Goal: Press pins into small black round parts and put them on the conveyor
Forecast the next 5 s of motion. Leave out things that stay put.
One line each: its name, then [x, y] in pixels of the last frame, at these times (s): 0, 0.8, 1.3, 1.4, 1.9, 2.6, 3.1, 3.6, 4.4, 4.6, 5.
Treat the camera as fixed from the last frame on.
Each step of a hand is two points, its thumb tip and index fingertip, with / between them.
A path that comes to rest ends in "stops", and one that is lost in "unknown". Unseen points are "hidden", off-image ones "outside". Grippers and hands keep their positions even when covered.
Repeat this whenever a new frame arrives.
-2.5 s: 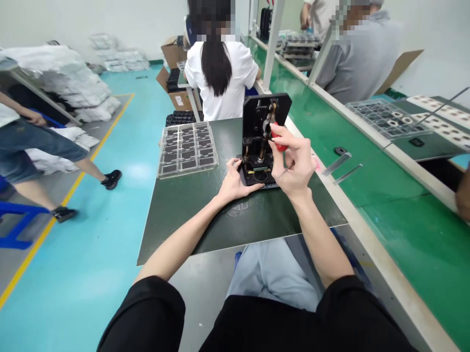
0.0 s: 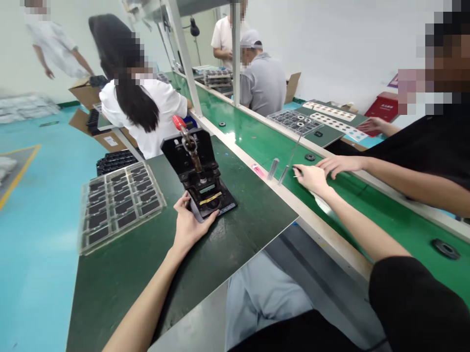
black round part: [297, 171] [237, 230] [238, 230] [238, 229] [237, 230] [237, 229] [235, 232] [239, 237] stops
thin metal rod tool: hidden hidden [217, 198] [216, 196] [243, 201] [251, 221] [244, 224] [250, 220] [249, 230] [270, 212] [260, 208]
left hand: [216, 212]/[190, 198] [239, 230]/[239, 224] [247, 237]/[241, 223] [247, 237]/[241, 222] [246, 236]/[242, 222] [247, 235]/[241, 223] [245, 235]/[242, 224] [253, 246]/[246, 225] [255, 241]/[242, 234] stops
right hand: [292, 162]/[294, 169] [250, 213]/[247, 213] [222, 193]/[221, 201] [220, 193]/[219, 201] [242, 203]/[240, 204] [250, 223]/[255, 230] [244, 229]/[247, 236] [248, 229]/[250, 234] [251, 231]/[253, 240] [264, 213]/[264, 221] [262, 216]/[255, 209]

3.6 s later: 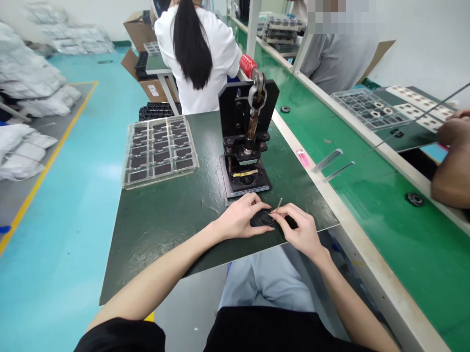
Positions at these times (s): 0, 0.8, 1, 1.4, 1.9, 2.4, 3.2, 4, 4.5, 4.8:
black round part: [263, 218] [264, 219] [265, 218] [265, 216] [265, 217] [265, 217] [265, 217] [245, 180] stops
thin metal rod tool: [278, 205] [274, 215] [307, 206] [299, 198] [283, 207] [281, 209] [298, 205] stops
left hand: [273, 232]/[270, 209] [276, 227]/[263, 216] [277, 228]/[263, 215] [276, 228]/[263, 213] [276, 229]/[263, 214] [276, 229]/[263, 214] [277, 228]/[263, 214] [252, 185]/[235, 186] [252, 188]/[239, 184] [254, 192]/[240, 184]
right hand: [274, 213]/[274, 219] [276, 217]/[276, 226] [300, 205]/[296, 213] [300, 207]/[292, 197] [287, 200]/[285, 209] [284, 204]/[281, 210] [301, 197]/[296, 205] stops

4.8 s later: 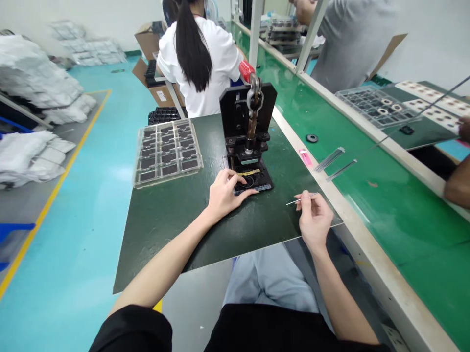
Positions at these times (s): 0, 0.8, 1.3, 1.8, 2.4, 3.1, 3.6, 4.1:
red-handled press lever: [247, 71] [247, 71] [247, 71] [277, 42] [252, 59] [246, 66] stops
black round part: [247, 182] [247, 180] [248, 178] [249, 178] [249, 178] [245, 175] [336, 213] [389, 180]
thin metal rod tool: [297, 201] [298, 201] hidden hidden [236, 29] hidden hidden hidden
left hand: [256, 191]/[243, 183] [252, 186]/[244, 179] [245, 182]/[237, 171] [254, 188]/[228, 161] [253, 188]/[228, 162] [245, 187]/[227, 162] [248, 187]/[227, 162] [249, 188]/[229, 162]
right hand: [304, 193]/[300, 205] [307, 193]/[300, 204] [310, 89]/[293, 97] [250, 140]/[254, 130] [238, 42]/[253, 69] [236, 173]/[250, 170] [326, 208]/[330, 205] [369, 168]/[374, 170]

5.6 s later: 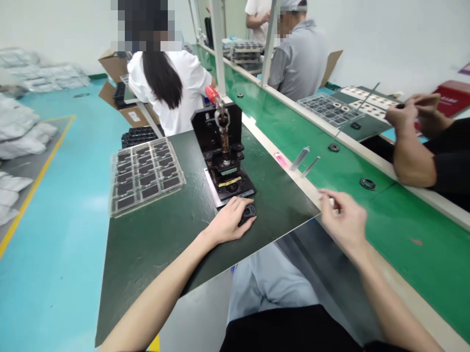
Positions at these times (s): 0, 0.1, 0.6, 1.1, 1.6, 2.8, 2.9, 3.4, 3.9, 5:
black round part: [367, 184] [367, 185] [367, 190] [364, 145] [349, 139] [365, 171] stops
black round part: [248, 211] [247, 210] [256, 207] [267, 203] [267, 200] [252, 209] [248, 211] [244, 215] stops
thin metal rod tool: [323, 198] [361, 184] hidden hidden hidden [297, 214] [273, 205] [241, 177] [234, 179] [253, 204]
left hand: [254, 219]/[255, 204] [253, 218]/[255, 204] [248, 216]/[251, 203] [245, 213]/[248, 202] [244, 213]/[248, 202] [250, 219]/[252, 203] [252, 220]/[252, 204] [257, 223]/[253, 207] [258, 224]/[254, 207] [259, 225]/[249, 194]
right hand: [322, 197]/[315, 193] [352, 191]/[354, 187] [355, 187]/[358, 182] [348, 147]/[354, 145] [339, 140]/[343, 141] [301, 208]/[287, 210] [281, 200]/[272, 206] [240, 175]/[240, 180] [233, 178]/[235, 185] [255, 201]/[256, 210]

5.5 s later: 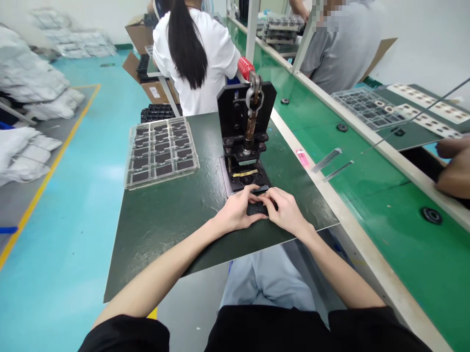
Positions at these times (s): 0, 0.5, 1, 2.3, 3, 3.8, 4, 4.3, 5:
red-handled press lever: [246, 68] [246, 68] [246, 68] [246, 68] [246, 68] [266, 144] [286, 88] [250, 69] [245, 68]
black round part: [257, 208] [259, 208] [260, 207] [259, 206] [246, 178] [247, 178] [247, 178] [247, 178] [265, 179]
thin metal rod tool: [276, 196] [288, 193] [273, 193] [299, 192] [314, 174] hidden hidden hidden hidden
left hand: [267, 219]/[261, 190] [268, 219]/[258, 194] [268, 220]/[259, 194] [267, 214]/[257, 192] [250, 188]/[237, 171] [251, 188]/[223, 169] [250, 188]/[223, 169] [250, 188]/[224, 170] [243, 187]/[225, 170]
right hand: [262, 197]/[265, 206] [293, 185]/[284, 181] [271, 193]/[268, 182] [296, 190]/[293, 191] [324, 165]/[313, 163] [250, 148]/[254, 143] [263, 83]/[263, 72] [258, 36]/[265, 73] [251, 180]/[261, 178]

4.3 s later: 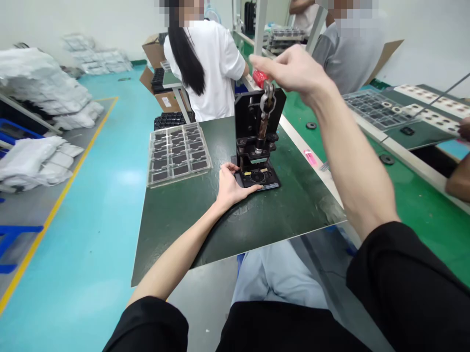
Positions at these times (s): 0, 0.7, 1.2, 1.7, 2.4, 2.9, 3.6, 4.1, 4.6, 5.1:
black round part: [257, 177] [275, 176] [382, 186] [372, 141] [375, 142] [381, 146] [381, 146] [381, 146] [381, 146] hidden
black round part: [311, 125] [311, 125] [311, 125] [311, 125] [355, 141] [291, 213] [269, 204] stops
thin metal rod tool: hidden hidden hidden hidden hidden hidden [269, 167] [275, 173] [286, 194] [280, 196]
left hand: [259, 187]/[235, 169] [253, 186]/[235, 169] [251, 185]/[234, 169] [250, 185]/[235, 170] [253, 183]/[236, 169] [279, 215]/[281, 202] [276, 207]/[272, 195] [275, 215]/[279, 201] [284, 220]/[272, 195] [278, 217]/[274, 194]
right hand: [267, 49]/[273, 80] [261, 178]/[270, 177] [365, 187]/[381, 186] [361, 142]/[367, 141] [347, 145]/[343, 151] [285, 214]/[282, 218] [275, 160]/[266, 165] [282, 165]/[275, 172] [289, 189]/[287, 196] [280, 193]/[285, 204]

